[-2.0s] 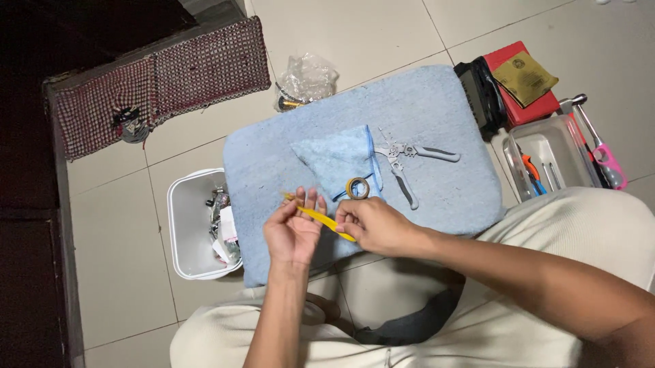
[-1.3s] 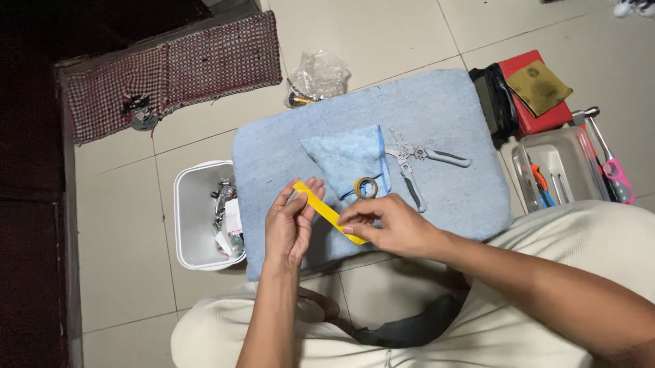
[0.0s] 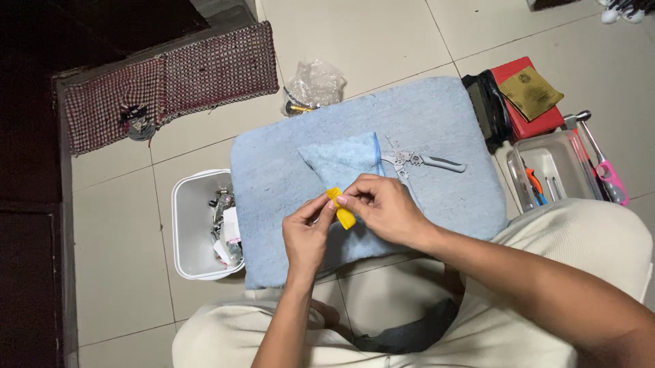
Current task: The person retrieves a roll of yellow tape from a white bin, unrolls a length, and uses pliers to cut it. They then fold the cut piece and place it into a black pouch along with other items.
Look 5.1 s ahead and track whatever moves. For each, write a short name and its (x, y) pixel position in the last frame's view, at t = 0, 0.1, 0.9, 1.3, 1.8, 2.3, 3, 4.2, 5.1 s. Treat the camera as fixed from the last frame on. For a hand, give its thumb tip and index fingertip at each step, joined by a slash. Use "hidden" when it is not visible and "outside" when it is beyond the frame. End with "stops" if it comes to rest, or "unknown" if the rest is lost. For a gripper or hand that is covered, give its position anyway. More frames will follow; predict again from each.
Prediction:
left hand: (333, 204)/(331, 194) (333, 204)/(331, 193) (335, 204)/(335, 194) (331, 202)/(332, 192) (329, 203)/(335, 193) (329, 204)/(336, 193) (331, 205)/(338, 195) (334, 206)/(341, 194) (333, 205)/(338, 207)

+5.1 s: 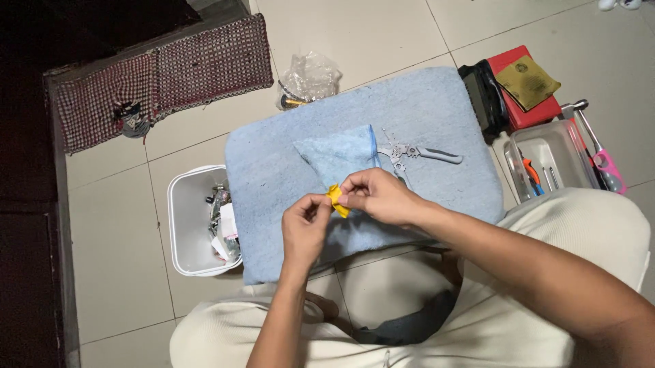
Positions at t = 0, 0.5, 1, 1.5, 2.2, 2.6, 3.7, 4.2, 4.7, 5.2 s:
strip of yellow tape: (337, 199) (338, 201) (336, 193) (337, 195) (334, 193) (333, 190) (341, 183) (342, 188) (342, 192) (346, 196)
left hand: (328, 201)/(333, 202) (329, 202)/(327, 202) (320, 196)/(328, 194) (329, 197)/(335, 196) (325, 195)/(327, 193) (325, 193)/(325, 190) (330, 193)/(328, 184) (324, 194)/(315, 178) (327, 193)/(324, 188) (330, 193)/(329, 189)
right hand: (340, 200)/(339, 202) (341, 203)/(343, 207) (347, 198)/(346, 203) (343, 196)/(342, 197) (340, 195)/(342, 194) (339, 193)/(342, 195) (346, 187)/(347, 190) (348, 181)/(351, 188) (341, 184)/(341, 194) (338, 183)/(351, 204)

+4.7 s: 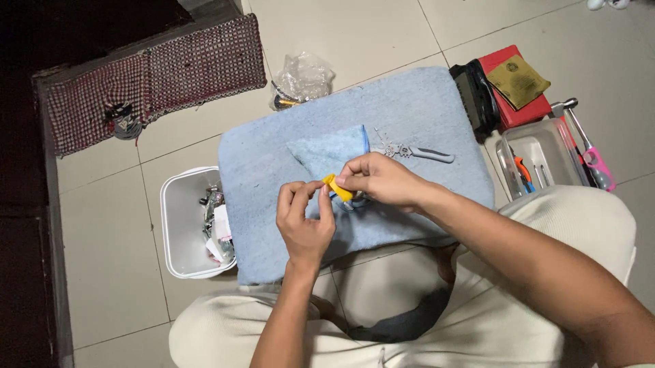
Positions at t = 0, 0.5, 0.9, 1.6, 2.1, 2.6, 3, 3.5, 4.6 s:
strip of yellow tape: (339, 188) (343, 192) (346, 192) (347, 192) (344, 189) (343, 192) (346, 197) (343, 197) (348, 199)
left hand: (323, 189)/(320, 184) (326, 189)/(325, 185) (335, 197)/(335, 191) (335, 196)/(334, 191) (328, 198)/(333, 184) (323, 185)/(320, 176) (329, 186)/(328, 189) (314, 181)/(325, 180) (335, 191)/(329, 176)
right hand: (338, 180)/(337, 191) (334, 179)/(347, 200) (337, 169)/(350, 196) (334, 171)/(350, 199) (336, 169)/(347, 195) (335, 174)/(350, 199) (334, 181)/(349, 189) (334, 172)/(343, 174) (338, 173)/(345, 180)

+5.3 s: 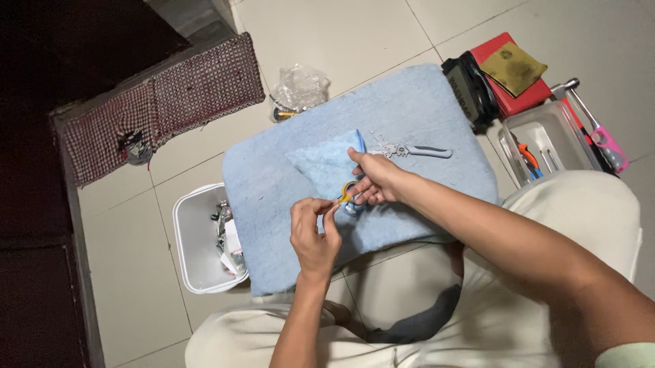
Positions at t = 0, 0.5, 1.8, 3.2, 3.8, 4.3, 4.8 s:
strip of yellow tape: (345, 193) (320, 191) (322, 198) (318, 205) (324, 204) (315, 200) (319, 197)
left hand: (331, 205)/(329, 205) (302, 199)/(286, 188) (298, 202)/(303, 194) (314, 210)/(316, 199) (318, 204)/(318, 198) (300, 202)/(299, 193) (290, 208)/(314, 182)
right hand: (350, 152)/(353, 175) (340, 168)/(336, 171) (340, 198)/(341, 201) (333, 220)/(331, 213) (330, 203)/(328, 199) (338, 205)/(338, 206) (339, 179)/(341, 179)

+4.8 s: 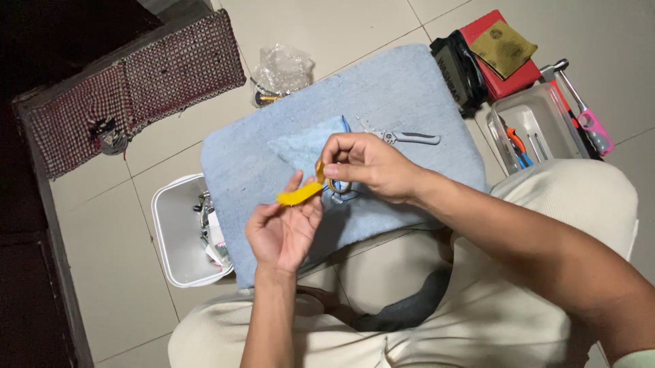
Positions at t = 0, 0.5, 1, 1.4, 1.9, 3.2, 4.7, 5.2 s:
left hand: (274, 202)/(300, 173) (285, 197)/(293, 184) (291, 192)/(294, 185) (289, 187)/(293, 180) (290, 184)/(294, 177) (295, 189)/(290, 171) (297, 191)/(296, 175) (298, 190)/(296, 175)
right hand: (327, 172)/(329, 171) (335, 177)/(334, 174) (318, 193)/(318, 189) (315, 193)/(314, 189) (313, 184)/(316, 185) (308, 188)/(316, 190) (310, 192)/(318, 192) (311, 193)/(317, 192)

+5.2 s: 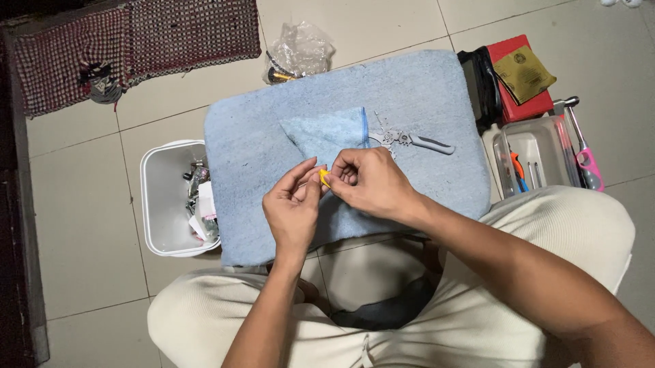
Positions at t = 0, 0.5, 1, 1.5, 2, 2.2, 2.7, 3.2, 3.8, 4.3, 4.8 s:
strip of yellow tape: (324, 178) (324, 177) (325, 177) (326, 179) (326, 180) (327, 180) (329, 178) (323, 170) (311, 183) (315, 184) (317, 185)
left hand: (315, 175)/(314, 159) (316, 175)/(315, 159) (318, 176)/(316, 160) (319, 176)/(319, 161) (319, 173)/(316, 160) (314, 171)/(312, 159) (311, 170)/(312, 155) (306, 173)/(312, 167) (286, 182)/(298, 177) (291, 183)/(301, 183) (294, 184)/(305, 183)
right hand: (329, 179)/(334, 180) (329, 179)/(334, 180) (333, 180)/(336, 178) (335, 181)/(338, 180) (335, 181)/(339, 181) (335, 180)/(339, 180) (336, 177)/(336, 177) (343, 159)/(353, 154) (338, 189)/(332, 184) (336, 183)/(338, 187) (341, 185)/(345, 187)

